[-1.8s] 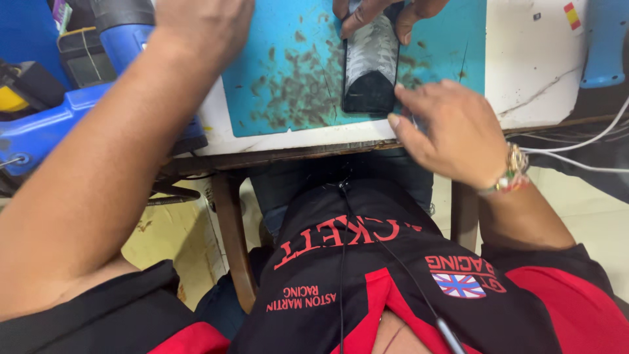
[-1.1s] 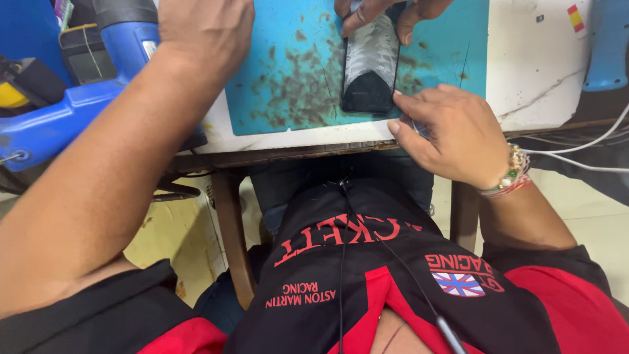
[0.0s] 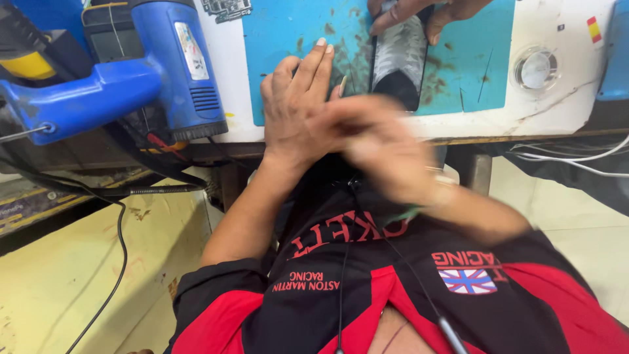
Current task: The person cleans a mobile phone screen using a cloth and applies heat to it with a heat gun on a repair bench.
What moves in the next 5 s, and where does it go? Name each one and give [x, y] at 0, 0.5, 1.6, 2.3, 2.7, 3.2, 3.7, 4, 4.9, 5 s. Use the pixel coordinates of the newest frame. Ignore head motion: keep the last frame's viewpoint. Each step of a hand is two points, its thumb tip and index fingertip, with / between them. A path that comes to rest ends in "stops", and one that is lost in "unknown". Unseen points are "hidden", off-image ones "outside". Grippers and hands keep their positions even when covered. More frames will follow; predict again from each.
blue heat gun: [157, 71] [160, 72] outside [500, 31] [508, 28] [512, 27] [512, 12] outside outside [449, 10]
left hand: [339, 86]/[327, 44] [347, 100]/[328, 50] [375, 85]/[327, 24] [362, 84]/[324, 24] [353, 73]/[327, 22] [345, 67]/[315, 21] [343, 74]/[314, 27] [339, 71]/[313, 24] [334, 67]/[304, 17] [335, 67]/[305, 17]
right hand: [355, 143]/[334, 113] [112, 84]/[107, 107] [573, 100]/[574, 85] [516, 94]/[506, 44] [524, 93]/[510, 41] [530, 104]/[512, 39] [543, 95]/[537, 39] [523, 86]/[534, 44] [504, 80]/[529, 44] [506, 89]/[528, 52]

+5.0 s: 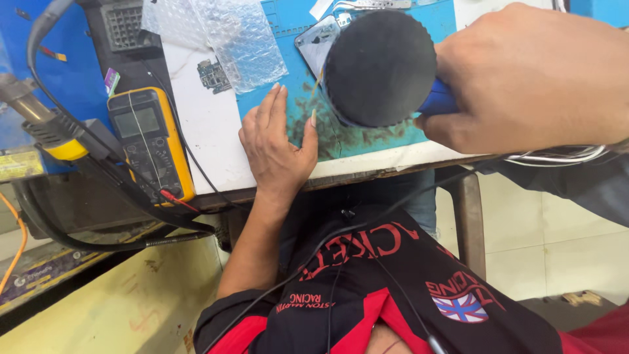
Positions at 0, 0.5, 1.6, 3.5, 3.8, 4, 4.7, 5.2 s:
blue heat gun: [385, 74] [396, 75] [405, 70] [184, 126] [180, 116] [217, 144] stops
small round spool of cutting wire: [491, 92] [491, 92] [491, 92] [491, 92] [491, 92] [491, 92] [491, 92] [518, 89]
left hand: [312, 120]/[281, 86] [312, 119]/[282, 85] [312, 120]/[281, 86] [312, 130]/[293, 106] [155, 116]/[143, 105] [252, 99]/[209, 78] [319, 119]/[283, 92] [304, 120]/[293, 110]
right hand: [442, 126]/[455, 96] [447, 128]/[472, 100] [439, 122]/[411, 80] [215, 110]/[214, 89] [251, 126]/[250, 111] [238, 157]/[268, 124] [473, 92]/[508, 62] [501, 83]/[516, 65]

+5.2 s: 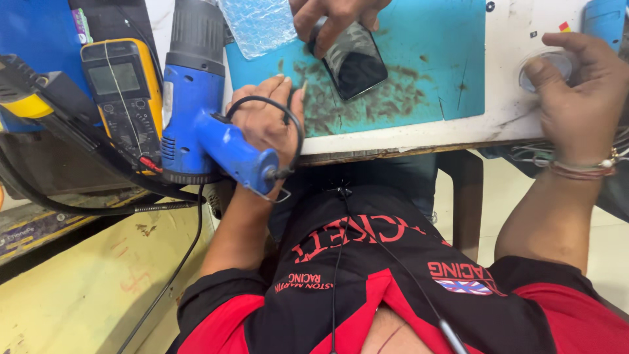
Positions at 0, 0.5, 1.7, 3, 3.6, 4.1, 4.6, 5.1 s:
blue heat gun: [201, 113] [194, 122] [184, 73] stops
small round spool of cutting wire: [545, 72] [472, 77] [483, 198] [416, 159] hidden hidden [398, 123] [370, 152]
left hand: [301, 90]/[289, 78] [265, 148]/[248, 156] [308, 131]/[298, 129] [252, 191]/[243, 182] [308, 162]/[296, 142] [283, 187]/[281, 179] [231, 236]/[234, 237] [223, 214]/[221, 208]
right hand: [527, 64]/[548, 43] [465, 59]/[461, 56] [474, 189]/[458, 173] [412, 140]/[403, 125] [353, 151]/[347, 143] [339, 120]/[336, 120] [287, 91]/[290, 101] [370, 132]/[371, 107]

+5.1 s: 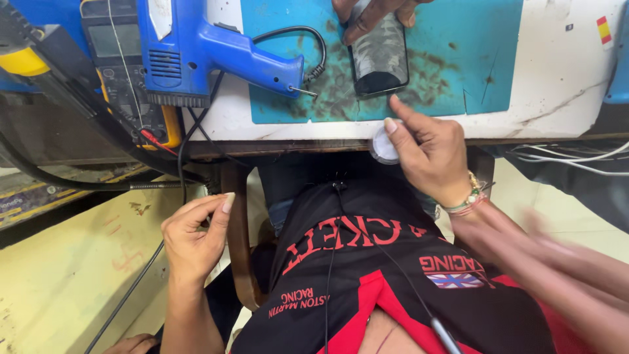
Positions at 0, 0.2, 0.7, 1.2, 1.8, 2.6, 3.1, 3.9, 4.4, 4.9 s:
small round spool of cutting wire: [387, 145] [373, 154] [342, 180] [312, 216] [298, 237] [302, 238] [259, 276] [470, 133] [394, 175] [435, 44]
left hand: [228, 201]/[226, 194] [234, 198]/[233, 193] [251, 181]/[249, 174] [293, 140]/[286, 131] [287, 111]/[281, 115] [255, 173]/[252, 168] [263, 199]/[249, 182] [332, 110]/[327, 103] [230, 159]/[218, 151] [347, 85]/[357, 85]
right hand: [390, 124]/[392, 98] [377, 135]/[381, 108] [343, 167]/[340, 136] [306, 208]/[295, 175] [290, 228]/[273, 205] [296, 228]/[275, 206] [247, 266]/[233, 263] [496, 115]/[485, 98] [392, 161]/[380, 150] [443, 10]/[435, 11]

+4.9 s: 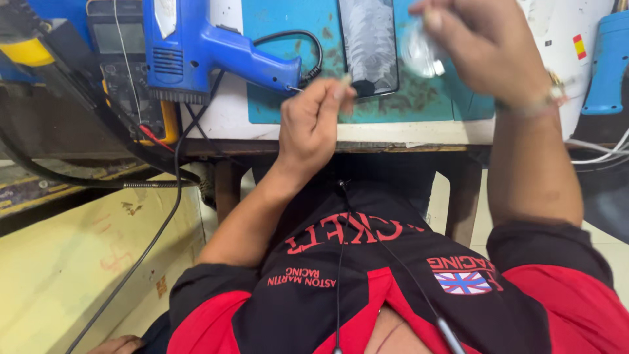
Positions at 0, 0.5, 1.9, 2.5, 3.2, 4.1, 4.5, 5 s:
small round spool of cutting wire: [421, 51] [427, 30] [472, 47] [463, 80] [462, 96] [506, 101] [449, 91] [524, 94]
black phone screen: [369, 44] [394, 58] [395, 74] stops
left hand: [339, 87]/[349, 88] [368, 53]/[371, 60] [368, 29]/outside [346, 100]/[362, 70] [326, 168]/[340, 143] [351, 162]/[360, 143] [340, 219]/[349, 204] [357, 174]/[365, 153]
right hand: [428, 20]/[421, 21] outside/[427, 1] [474, 35]/[463, 20] [452, 85]/[443, 60] [454, 92]/[440, 80] [502, 86]/[490, 78] [448, 78]/[438, 68] [522, 65]/[522, 68]

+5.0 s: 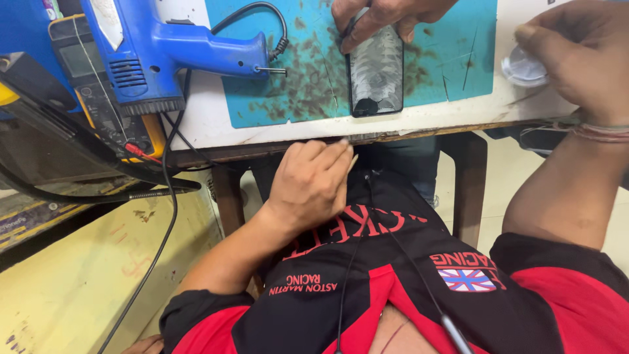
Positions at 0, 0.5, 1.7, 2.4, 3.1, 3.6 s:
small round spool of cutting wire: [526, 66] [489, 84] [539, 122] [459, 224] [409, 201] [406, 198]
left hand: [346, 171]/[352, 149] [348, 199]/[354, 186] [352, 164]/[358, 146] [344, 174]/[350, 162] [318, 205]/[319, 201] [307, 223]/[304, 223]
right hand: [521, 33]/[522, 36] [474, 67]/[485, 62] [540, 92]/[541, 95] [448, 215]/[431, 201] [394, 196]/[385, 184] [394, 194]/[384, 189]

